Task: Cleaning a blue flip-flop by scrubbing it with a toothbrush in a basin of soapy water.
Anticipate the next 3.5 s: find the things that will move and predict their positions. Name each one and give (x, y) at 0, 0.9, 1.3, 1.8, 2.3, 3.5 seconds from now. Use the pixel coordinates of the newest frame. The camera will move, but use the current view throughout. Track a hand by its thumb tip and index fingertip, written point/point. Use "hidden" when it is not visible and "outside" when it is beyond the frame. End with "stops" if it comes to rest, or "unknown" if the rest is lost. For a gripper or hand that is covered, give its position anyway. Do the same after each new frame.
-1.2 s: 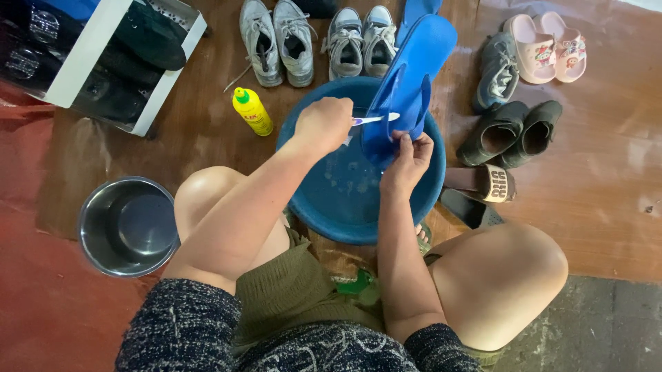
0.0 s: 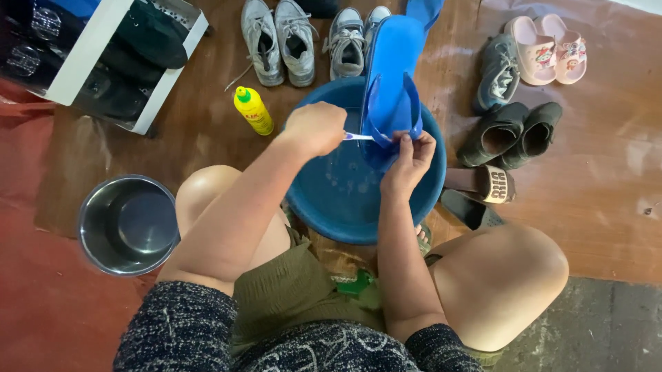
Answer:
blue flip-flop: (393, 93) (374, 96) stops
white and purple toothbrush: (359, 137) (348, 104) (353, 101) (346, 54) (347, 65) (348, 94)
left hand: (344, 132)/(334, 139) (332, 104)/(323, 113) (333, 92)/(321, 108) (330, 65)/(321, 66) (330, 66)/(316, 83) (326, 90)/(316, 107)
right hand: (408, 135)/(414, 137) (396, 138)/(400, 139) stops

